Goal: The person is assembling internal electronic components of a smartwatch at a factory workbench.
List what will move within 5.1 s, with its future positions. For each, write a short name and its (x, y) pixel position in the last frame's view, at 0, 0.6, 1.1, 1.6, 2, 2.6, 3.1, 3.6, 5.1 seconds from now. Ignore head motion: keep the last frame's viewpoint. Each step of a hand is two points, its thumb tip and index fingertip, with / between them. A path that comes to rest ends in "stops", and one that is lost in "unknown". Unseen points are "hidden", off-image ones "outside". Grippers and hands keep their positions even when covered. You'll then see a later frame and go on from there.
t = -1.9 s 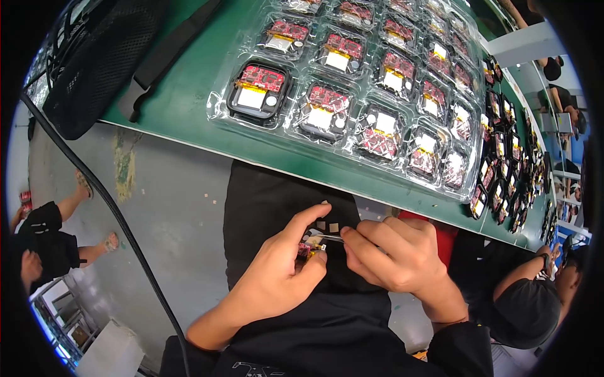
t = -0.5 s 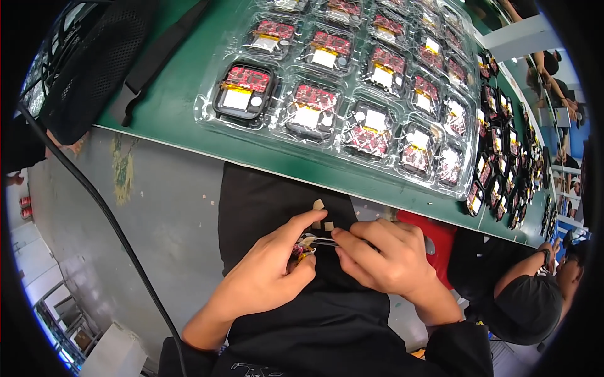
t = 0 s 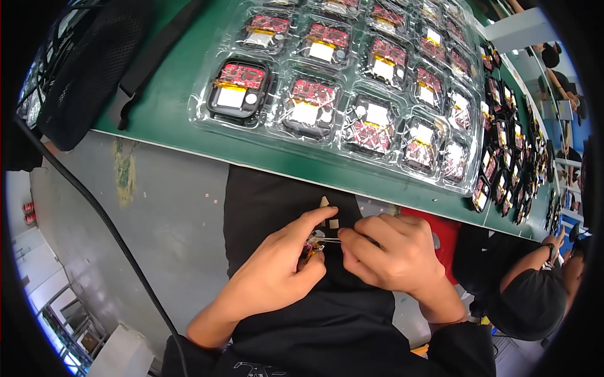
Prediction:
black smartwatch case with red circuit board: (312, 246) (310, 240) (311, 240) (303, 238) (309, 236) (317, 232) (318, 233) (309, 231) (384, 258)
metal tweezers: (330, 240) (332, 236) (330, 234) (329, 236) (332, 238) (337, 240) (367, 242) (354, 230) hidden
left hand: (316, 256)/(331, 209) (315, 252)/(328, 207) (313, 253)/(327, 208) (310, 250)/(323, 205) (318, 261)/(321, 199) (312, 242)/(323, 198) (313, 236)/(320, 198) (309, 235)/(319, 211) (344, 284)/(351, 224)
right hand: (349, 247)/(350, 234) (349, 244)/(349, 228) (348, 242)/(348, 226) (347, 241)/(342, 232) (388, 200)/(387, 188) (335, 246)/(333, 228) (337, 240)/(334, 227) (334, 231)/(334, 219) (404, 256)/(410, 239)

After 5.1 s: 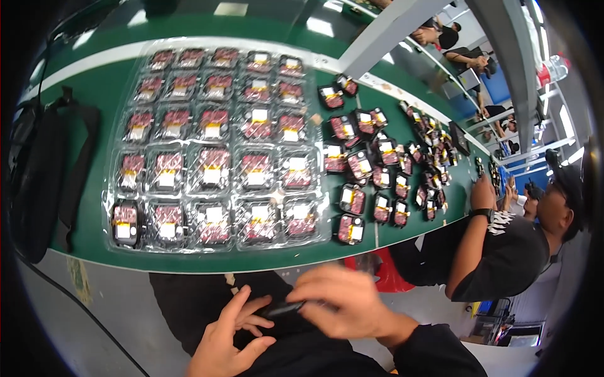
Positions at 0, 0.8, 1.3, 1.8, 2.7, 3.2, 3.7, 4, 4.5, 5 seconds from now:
black smartwatch case with red circuit board: hidden hidden (429, 129) (414, 110) (242, 311) (230, 315) (222, 307) (217, 302) (226, 305) (225, 309)
metal tweezers: hidden hidden hidden hidden (277, 309) (265, 312) (251, 304) (243, 298) (236, 293) (233, 297)
left hand: (269, 334)/(252, 287) (271, 321)/(265, 283) (274, 319)/(271, 283) (275, 317)/(274, 286) (256, 321)/(243, 288) (243, 309)/(235, 292) (205, 304)/(221, 275) (228, 309)/(217, 278) (237, 309)/(219, 272) (231, 313)/(217, 274)
right hand: (303, 301)/(296, 289) (418, 160)/(427, 139) (424, 137)/(430, 121) (412, 121)/(422, 103) (251, 327)/(242, 290) (243, 328)/(231, 293) (261, 322)/(241, 289) (262, 312)/(246, 295) (254, 302)/(249, 289) (249, 303)/(248, 291)

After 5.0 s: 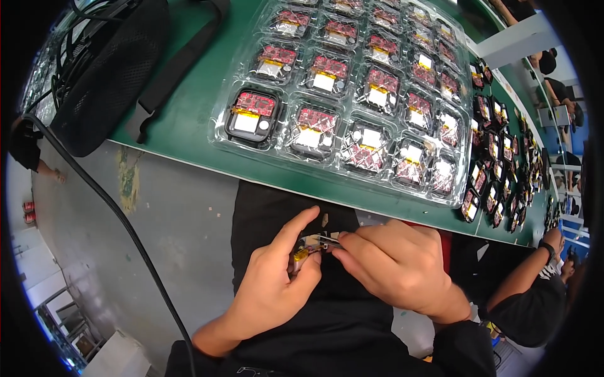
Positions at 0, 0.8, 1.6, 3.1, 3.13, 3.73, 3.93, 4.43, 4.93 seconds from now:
black smartwatch case with red circuit board: (308, 253) (306, 259) (305, 265) (302, 267) (302, 265) (304, 260) (301, 261) (308, 276) (285, 258)
metal tweezers: (330, 240) (334, 247) (329, 254) (325, 262) (326, 261) (330, 250) (329, 254) (324, 272) (321, 261)
left hand: (312, 259)/(313, 212) (309, 265)/(314, 216) (315, 272)/(316, 221) (303, 270)/(319, 222) (303, 269)/(319, 221) (310, 267)/(312, 220) (302, 265)/(316, 216) (304, 280)/(327, 242) (294, 265)/(298, 229)
right hand: (345, 252)/(352, 238) (346, 258)/(357, 244) (345, 263)/(359, 251) (339, 268)/(364, 263) (340, 268)/(365, 263) (344, 258)/(357, 244) (345, 261)/(368, 256) (355, 273)/(369, 265) (330, 272)/(347, 261)

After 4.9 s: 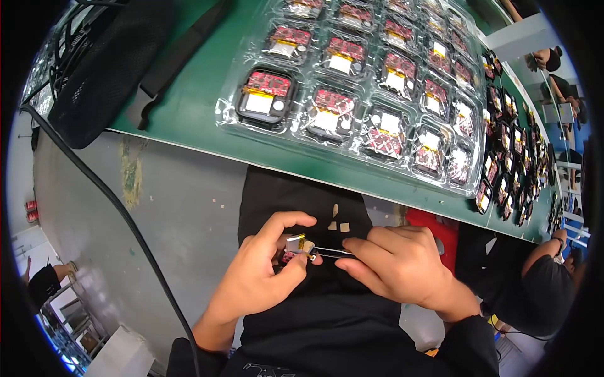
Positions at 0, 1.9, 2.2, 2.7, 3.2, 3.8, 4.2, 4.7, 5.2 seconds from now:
black smartwatch case with red circuit board: (295, 250) (311, 238) (315, 237) (304, 239) (309, 239) (315, 242) (312, 254) (325, 262) (494, 141)
metal tweezers: (332, 253) hidden (350, 230) (356, 239) (350, 238) (345, 237) (331, 265) (347, 279) hidden
left hand: (305, 257)/(309, 220) (308, 236)/(319, 215) (318, 238)/(324, 218) (304, 242)/(309, 210) (310, 247)/(315, 208) (314, 252)/(314, 196) (319, 254)/(335, 211) (346, 257)/(355, 216) (357, 278)/(353, 219)
right hand: (342, 265)/(360, 253) (350, 211)/(348, 195) (333, 237)/(330, 223) (331, 243)/(330, 230) (326, 241)/(323, 232) (331, 242)/(331, 227) (335, 261)/(334, 243) (351, 270)/(352, 244) (514, 153)/(525, 148)

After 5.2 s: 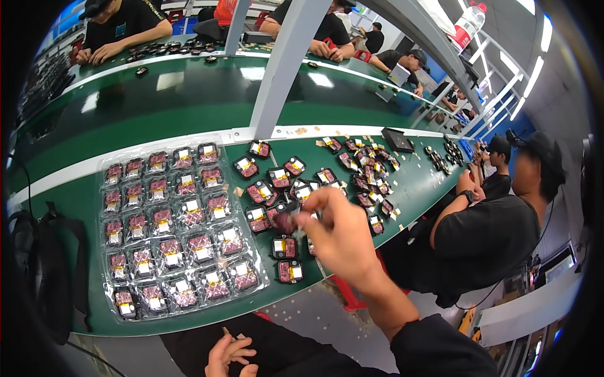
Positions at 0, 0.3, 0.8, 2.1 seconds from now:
black smartwatch case with red circuit board: (286, 218) (283, 187) stops
black smartwatch case with red circuit board: hidden hidden (348, 166) (316, 250)
left hand: (258, 364)/(228, 332) (270, 362)/(257, 337) (263, 356)/(256, 335) (271, 357)/(266, 339)
right hand: (301, 217)/(310, 203) (338, 170)/(335, 163) (343, 173)/(349, 166) (323, 270)/(324, 226)

